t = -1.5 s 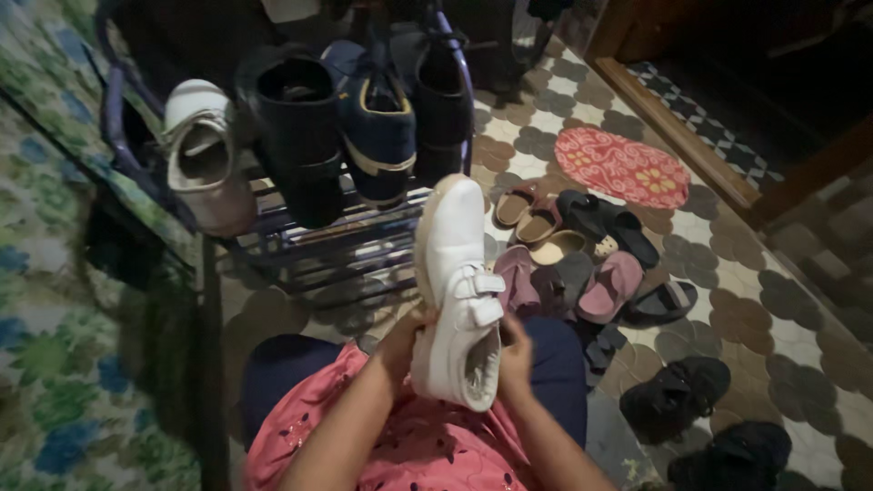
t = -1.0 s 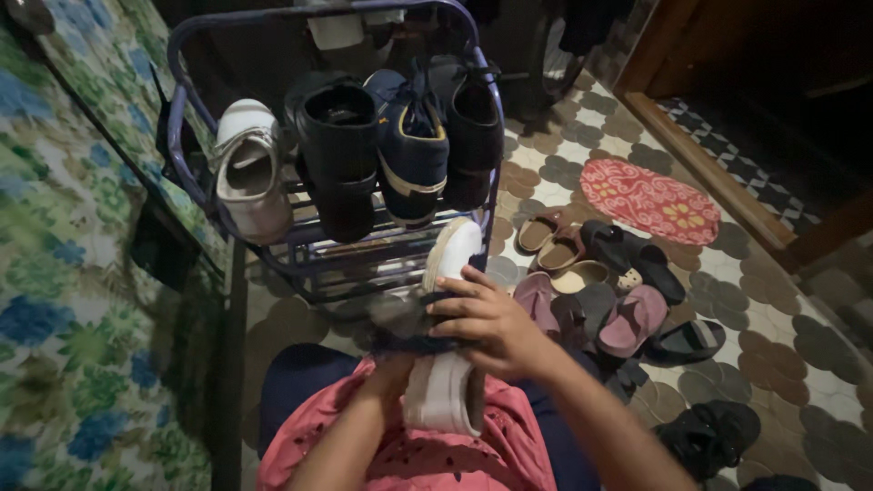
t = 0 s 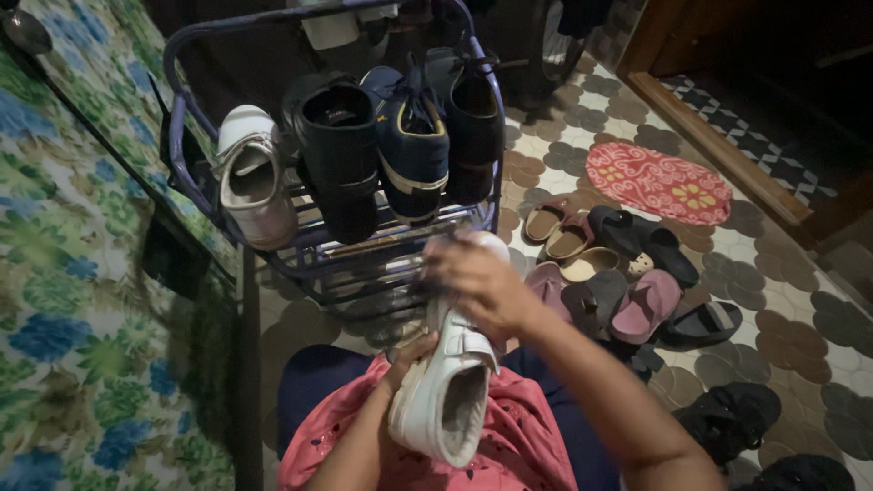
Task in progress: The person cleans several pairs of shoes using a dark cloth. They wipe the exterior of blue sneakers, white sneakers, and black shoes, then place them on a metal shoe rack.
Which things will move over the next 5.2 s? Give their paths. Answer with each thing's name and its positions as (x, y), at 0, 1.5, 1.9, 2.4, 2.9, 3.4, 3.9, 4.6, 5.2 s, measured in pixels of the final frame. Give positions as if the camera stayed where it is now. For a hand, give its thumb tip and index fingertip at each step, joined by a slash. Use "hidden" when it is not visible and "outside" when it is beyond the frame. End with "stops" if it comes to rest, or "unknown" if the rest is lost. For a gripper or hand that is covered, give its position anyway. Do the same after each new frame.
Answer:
white sneaker with velcro straps: (450, 355) (474, 299) (478, 289) (514, 241) (535, 251) (519, 279) (516, 248) (476, 282) (461, 316)
dark cleaning cloth: (439, 267) (545, 256) (540, 245) (499, 250) (498, 264) (552, 247) (526, 345) (514, 319) (460, 287)
left hand: (437, 390)/(475, 389) (382, 343)/(407, 330) (430, 300)/(461, 286) (459, 268)/(485, 251) (436, 269)/(507, 256) (488, 258)/(508, 252) (490, 252)/(509, 239) (496, 344)/(507, 341) (513, 340)/(531, 323)
right hand: (454, 298)/(430, 273) (526, 244)/(527, 236) (513, 242)/(519, 234) (480, 305)/(478, 271) (496, 313)/(489, 275) (574, 235)/(562, 217) (523, 377)/(526, 353) (525, 320)/(519, 288) (465, 285)/(474, 285)

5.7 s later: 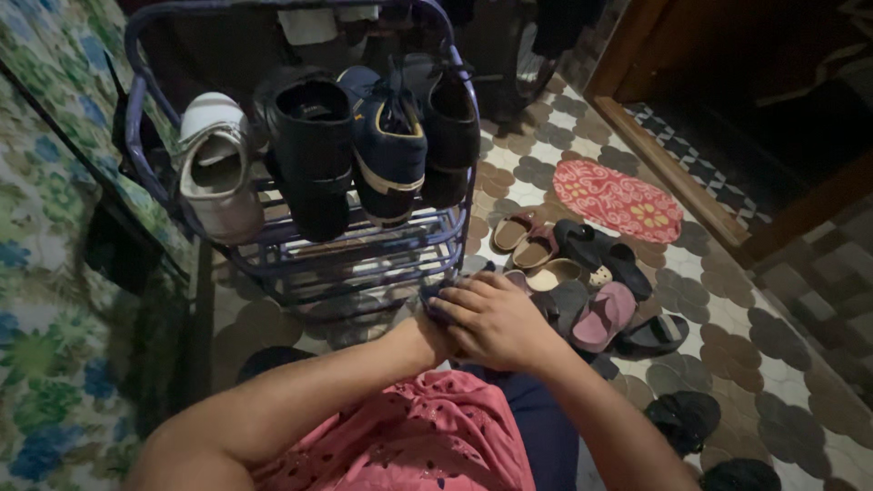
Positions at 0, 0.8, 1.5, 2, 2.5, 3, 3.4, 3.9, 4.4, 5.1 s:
white sneaker with velcro straps: (434, 311) (425, 302) (437, 293) (397, 312) (365, 329) (364, 347) (290, 281) (214, 146) (251, 133) (242, 146)
dark cleaning cloth: (445, 300) (495, 330) (465, 285) (474, 331) (402, 353) (411, 333) (385, 372) (266, 320) (271, 276) (314, 296)
left hand: (464, 350)/(477, 327) (444, 357)/(460, 341) (403, 305)/(421, 294) (372, 303)/(402, 292) (377, 303)/(411, 296) (341, 306)/(376, 294) (222, 299)/(262, 267) (137, 112)/(163, 101) (190, 56)/(212, 62) (188, 52)/(200, 62)
right hand: (451, 332)/(435, 299) (496, 362)/(495, 342) (468, 340)/(451, 307) (509, 339)/(494, 317) (439, 328)/(406, 328) (436, 382)/(410, 354) (381, 390)/(379, 332) (245, 258)/(231, 253) (251, 201)/(244, 236) (299, 274)/(294, 254)

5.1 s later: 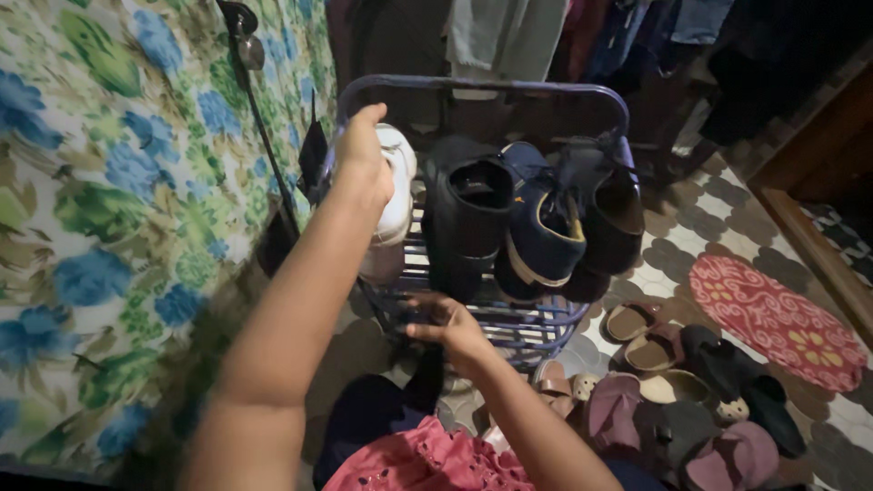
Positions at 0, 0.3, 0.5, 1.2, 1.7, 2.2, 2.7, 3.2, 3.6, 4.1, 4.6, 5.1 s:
white sneaker with velcro straps: (390, 184) (384, 188) (370, 186) (379, 184) (380, 183) (380, 183) (386, 176) (377, 190) (388, 190) stops
dark cleaning cloth: (420, 355) (457, 364) (489, 369) (482, 368) (484, 378) (492, 370) (490, 380) (487, 391) (506, 364) (518, 400) (558, 414) (548, 418)
left hand: (379, 107)/(384, 114) (375, 145)/(354, 114) (387, 222)/(316, 165) (421, 229)/(333, 191) (404, 240)/(358, 212) (430, 227)/(337, 174) (406, 229)/(368, 177) (405, 237)/(323, 209) (510, 361)/(477, 324) (495, 357)/(497, 355) (548, 363)/(552, 367) (538, 371)/(541, 373)
right hand: (413, 330)/(412, 306) (473, 342)/(460, 317) (505, 344)/(497, 325) (496, 331)/(488, 319) (498, 337)/(492, 327) (507, 331)/(500, 317) (502, 347)/(494, 334) (495, 355)/(493, 341) (528, 365)/(526, 333) (553, 411)/(555, 384) outside outside

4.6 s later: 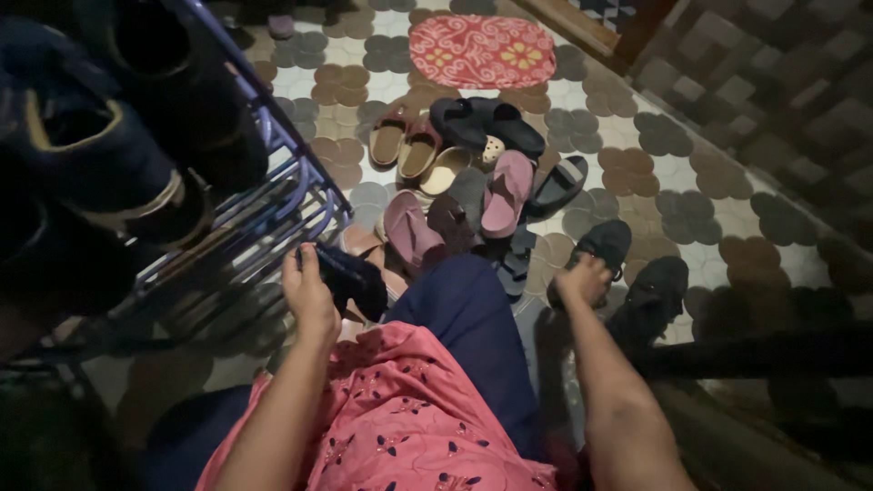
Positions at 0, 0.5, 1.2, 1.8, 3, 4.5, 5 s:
dark cleaning cloth: (349, 280) (351, 286) (357, 355) (332, 388) (356, 259) (360, 294) (360, 259)
black lace-up shoe: (593, 259) (587, 260) (312, 235) (270, 288) (456, 158) (469, 175) (332, 187)
left hand: (304, 247)/(315, 245) (309, 257)/(318, 255) (323, 310)/(374, 299) (303, 342)/(337, 307) (387, 262)/(329, 196) (327, 247)/(332, 255) (350, 240)/(327, 206)
right hand: (560, 272)/(583, 257) (580, 279)/(588, 269) (385, 298)/(375, 305) (357, 347)/(349, 328) (468, 156)/(439, 144) (475, 167)/(480, 164) (386, 232)/(382, 221)

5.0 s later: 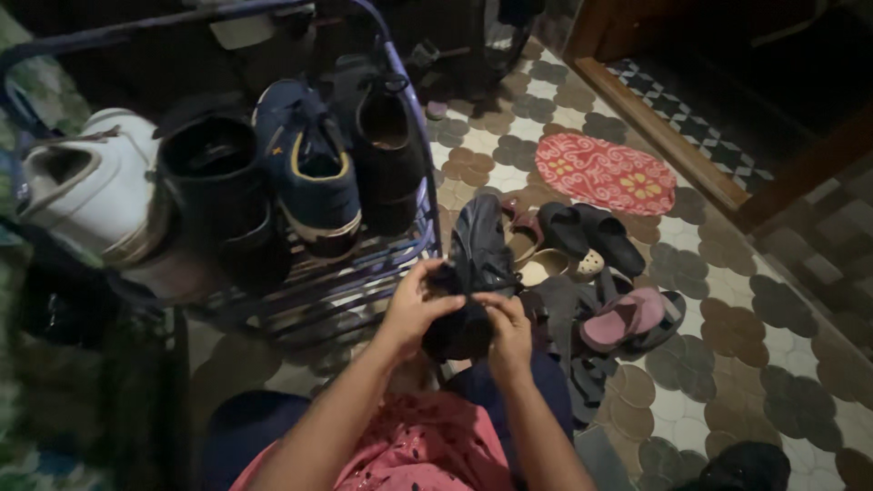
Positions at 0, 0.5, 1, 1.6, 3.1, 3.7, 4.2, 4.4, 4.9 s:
dark cleaning cloth: (457, 322) (459, 342) (496, 389) (552, 289) (518, 304) (407, 322) (412, 366) (402, 359) (418, 312)
black lace-up shoe: (480, 259) (476, 267) (436, 289) (433, 356) (401, 335) (387, 332) (377, 350) (375, 349) (369, 342)
left hand: (460, 304)/(449, 268) (423, 287)/(411, 261) (422, 365)/(432, 319) (394, 370)/(419, 347) (369, 350)/(385, 345) (424, 364)/(422, 358) (409, 377)/(413, 387) (416, 381)/(417, 386) (392, 370)/(399, 367)
right hand: (483, 305)/(483, 295) (437, 364)/(454, 340) (455, 394)/(468, 373) (516, 290)/(514, 271) (481, 314)/(501, 308) (366, 364)/(375, 350) (427, 358)/(402, 333) (403, 351)/(392, 318) (446, 327)/(429, 296)

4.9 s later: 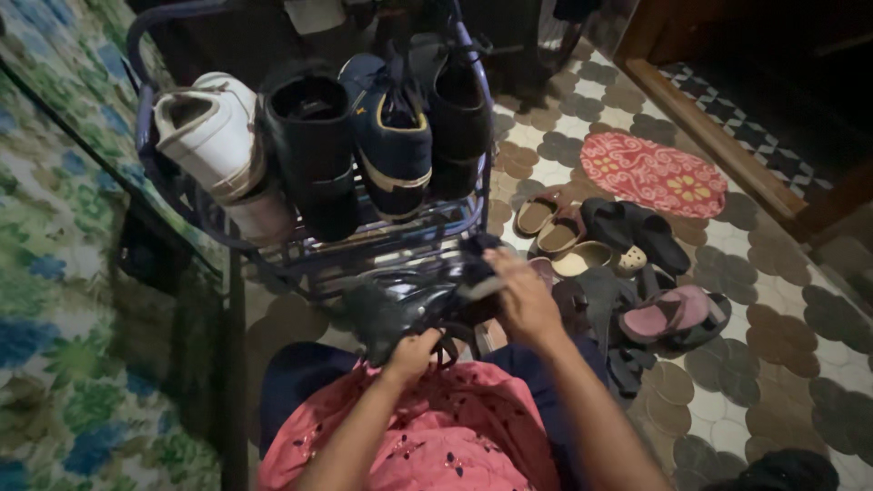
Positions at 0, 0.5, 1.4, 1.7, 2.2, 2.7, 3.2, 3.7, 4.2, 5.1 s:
dark cleaning cloth: (477, 270) (480, 273) (517, 257) (484, 285) (508, 251) (585, 221) (594, 261) (600, 204) (572, 288) (552, 268)
black lace-up shoe: (416, 306) (445, 302) (455, 292) (454, 286) (475, 274) (519, 263) (567, 240) (524, 235) (520, 228) (537, 209)
left hand: (436, 334)/(442, 333) (414, 300)/(444, 297) (414, 299)/(438, 285) (417, 302)/(439, 287) (444, 281)/(470, 275) (505, 266)/(540, 267) (551, 264)/(566, 264) (507, 305)/(520, 300) (493, 259)/(535, 261) (527, 252)/(559, 257)
right hand: (502, 286)/(489, 256) (480, 304)/(483, 294) (538, 270)/(535, 234) (492, 309)/(495, 282) (514, 284)/(506, 254) (593, 240)/(596, 212) (580, 288)/(607, 260) (576, 238)/(592, 210) (527, 318)/(529, 298) (534, 308)/(558, 284)

